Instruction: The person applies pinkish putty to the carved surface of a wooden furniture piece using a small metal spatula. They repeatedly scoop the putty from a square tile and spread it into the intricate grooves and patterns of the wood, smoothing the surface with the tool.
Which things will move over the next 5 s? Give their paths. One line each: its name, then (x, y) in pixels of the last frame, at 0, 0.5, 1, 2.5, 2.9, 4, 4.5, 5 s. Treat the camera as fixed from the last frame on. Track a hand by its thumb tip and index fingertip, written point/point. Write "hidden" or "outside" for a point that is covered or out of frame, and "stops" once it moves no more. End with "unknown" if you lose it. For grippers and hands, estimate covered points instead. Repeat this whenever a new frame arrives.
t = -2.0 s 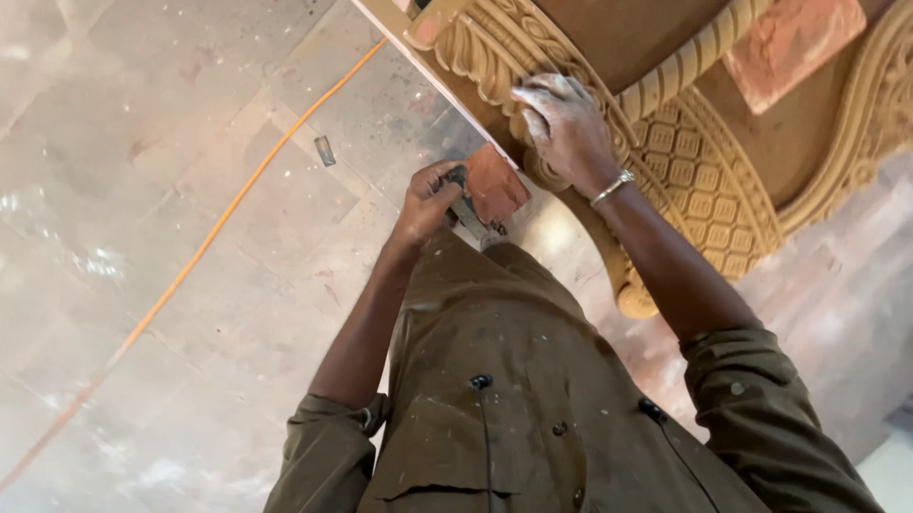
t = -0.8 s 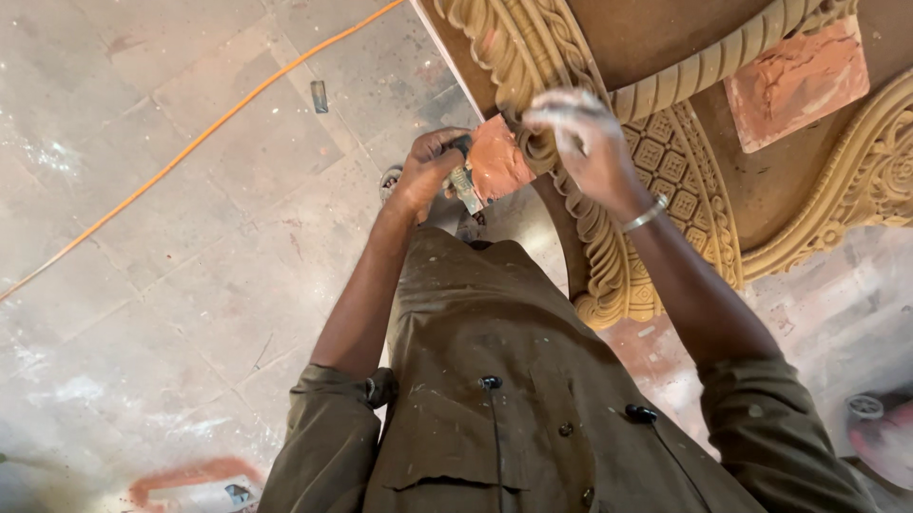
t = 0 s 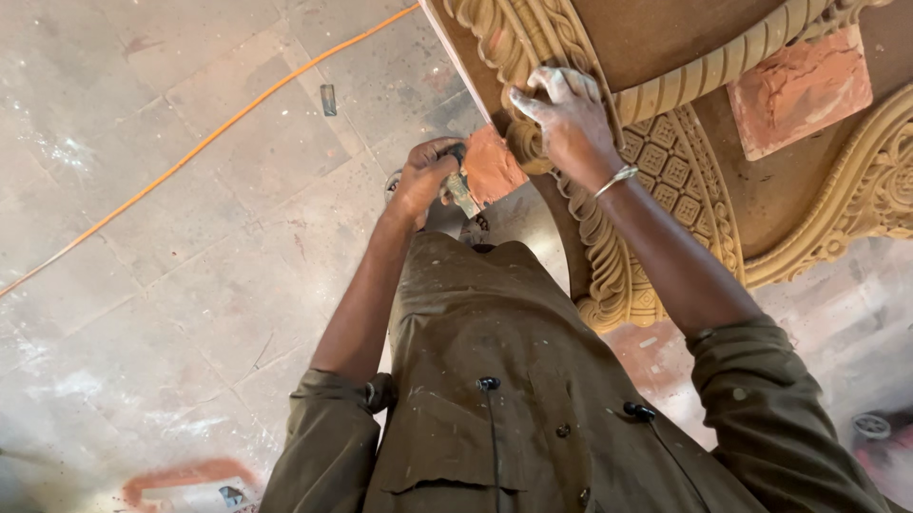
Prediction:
putty-covered metal spatula: (486, 170) (498, 192) (484, 190) (490, 213) (499, 212) (538, 226) (548, 221) (539, 222)
left hand: (455, 162)/(468, 150) (483, 177)/(493, 167) (457, 181)/(471, 170) (470, 196)/(480, 192) (479, 196)/(490, 188) (531, 203)/(535, 206) (528, 205)/(537, 201) (518, 209)/(526, 200)
right hand: (554, 114)/(513, 99) (552, 203)/(519, 202) (548, 165)/(516, 166) (563, 207)/(551, 171) (597, 188)/(592, 159) (589, 257)/(568, 233) (625, 160)/(615, 137) (622, 150)/(606, 133)

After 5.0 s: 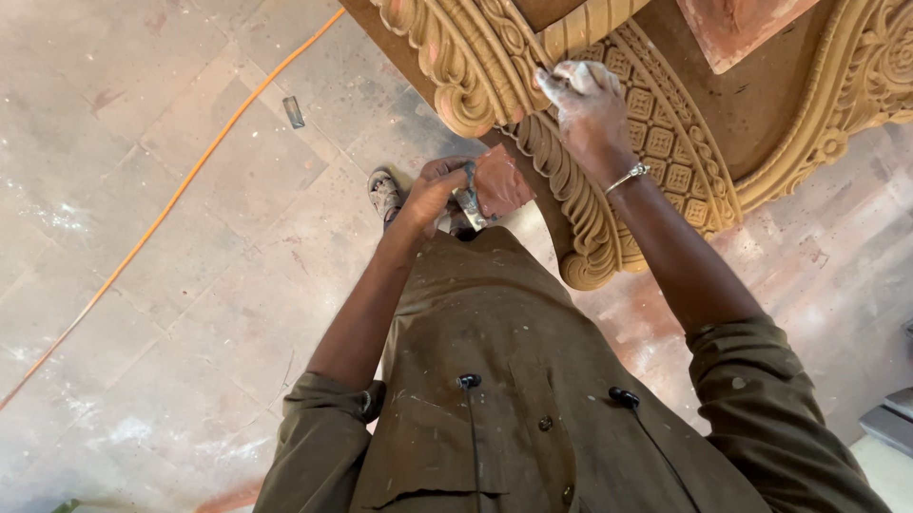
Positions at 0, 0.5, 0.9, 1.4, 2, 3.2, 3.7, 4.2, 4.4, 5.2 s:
putty-covered metal spatula: (492, 187) (495, 180) (495, 173) (489, 143) (487, 153) (452, 77) (444, 89) (506, 133) (515, 128) (511, 159)
left hand: (467, 178)/(475, 167) (470, 167)/(481, 162) (467, 162)/(477, 140) (462, 131)/(471, 122) (454, 143)/(466, 131) (414, 69)/(430, 58) (409, 88)/(425, 72) (487, 111)/(495, 105) (487, 116)/(492, 107) (485, 144)/(492, 143)
right hand: (560, 91)/(538, 78) (569, 97)/(544, 84) (545, 173)/(517, 143) (543, 132)/(508, 145) (552, 35)/outside outside outside (554, 144)/(511, 134) (578, 94)/(554, 97) (594, 58)/(563, 43)

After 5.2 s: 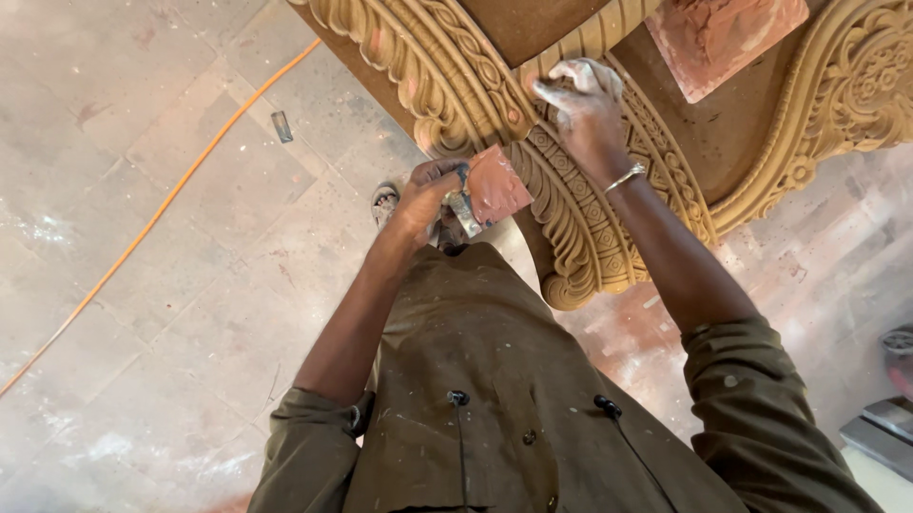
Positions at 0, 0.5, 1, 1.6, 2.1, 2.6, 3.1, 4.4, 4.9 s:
putty-covered metal spatula: (488, 190) (484, 197) (494, 208) (546, 234) (601, 226) (586, 203) (584, 193) (687, 154) (684, 146)
left hand: (462, 175)/(470, 174) (457, 185)/(467, 177) (467, 195)/(484, 181) (520, 217)/(544, 200) (573, 211)/(578, 195) (553, 196)/(562, 185) (554, 185)/(564, 178) (656, 157)/(663, 142) (654, 144)/(656, 133)
right hand: (567, 95)/(537, 81) (564, 83)/(527, 67) (545, 175)/(515, 166) (590, 265)/(579, 215) (674, 225)/(629, 232) (589, 78)/(563, 66) (649, 35)/(633, 13) outside outside

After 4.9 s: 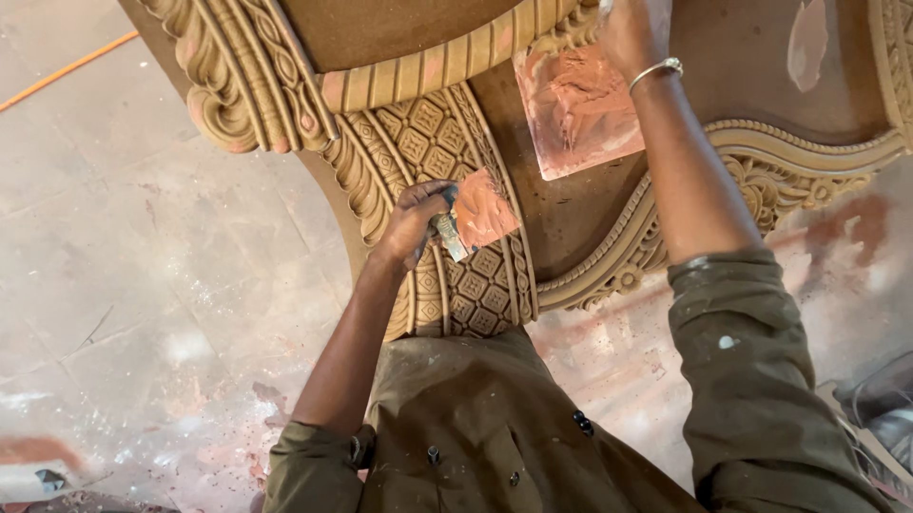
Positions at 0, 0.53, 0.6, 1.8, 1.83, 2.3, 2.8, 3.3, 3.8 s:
putty-covered metal spatula: (476, 214) (525, 211) (534, 212) (619, 153) (621, 150) (661, 115) (685, 117) (698, 106) (683, 87)
left hand: (446, 202)/(456, 192) (500, 184)/(515, 177) (508, 187)/(523, 180) (585, 147)/(598, 144) (586, 143)/(599, 140) (623, 113)/(634, 113) (651, 119)/(660, 119) (662, 103)/(667, 108) (651, 84)/(658, 87)
right hand: (613, 3)/outside (570, 171)/(529, 168) (579, 185)/(537, 178) outside outside outside outside outside (758, 16)/(734, 4)

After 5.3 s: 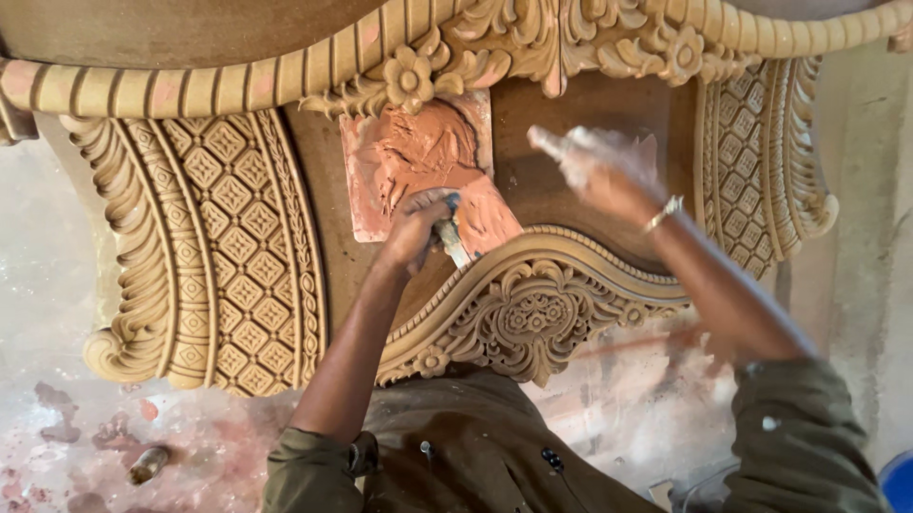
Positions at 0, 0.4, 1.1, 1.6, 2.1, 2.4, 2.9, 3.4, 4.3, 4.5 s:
putty-covered metal spatula: (478, 221) (484, 224) (490, 212) (480, 217) (466, 224) (443, 231) (400, 219) stops
left hand: (452, 204)/(455, 211) (465, 211)/(478, 201) (458, 194)/(461, 201) (450, 203)/(452, 210) (436, 209)/(448, 201) (415, 215)/(427, 202) (364, 207)/(371, 208) (366, 213)/(372, 215) stops
right hand: (566, 170)/(532, 133) (564, 232)/(532, 200) (577, 45)/(558, 9) (592, 36)/(569, 9) (518, 206)/(481, 177) (505, 217)/(457, 205) (433, 135)/(414, 91) (432, 137)/(402, 103) (460, 81)/(425, 43) (475, 73)/(438, 42)

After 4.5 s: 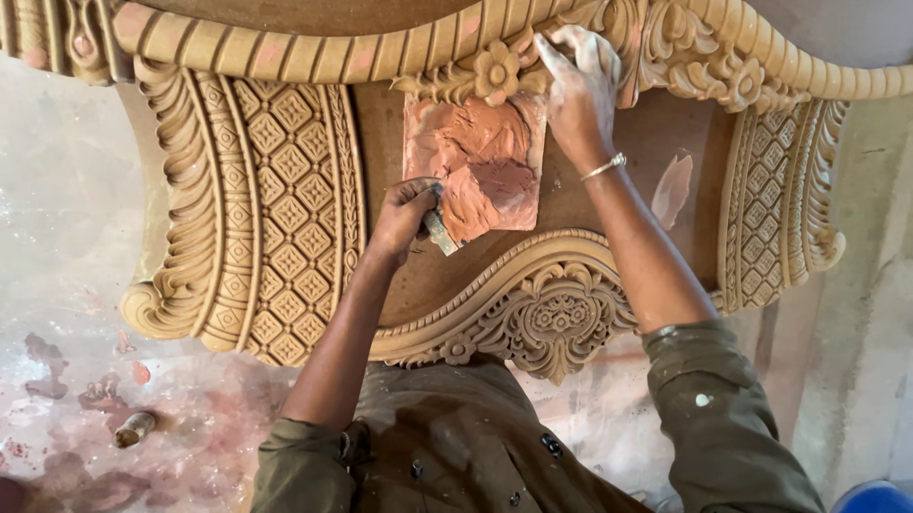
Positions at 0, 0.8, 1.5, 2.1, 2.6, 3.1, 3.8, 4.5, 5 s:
putty-covered metal spatula: (461, 208) (483, 206) (479, 217) (544, 261) (597, 261) (580, 228) (599, 228) (600, 230) (617, 216)
left hand: (435, 195)/(445, 199) (455, 191)/(458, 200) (451, 201)/(456, 209) (521, 235)/(534, 232) (571, 244)/(578, 250) (552, 214)/(556, 218) (571, 217)/(577, 220) (572, 222)/(582, 219) (590, 210)/(604, 197)
right hand: (561, 77)/(535, 42) (572, 76)/(550, 47) (557, 90)/(529, 65) (626, 286)/(605, 253) (682, 326)/(662, 300) (648, 129)/(661, 88) (652, 132)/(653, 93) (638, 149)/(662, 102) (661, 192)/(656, 155)

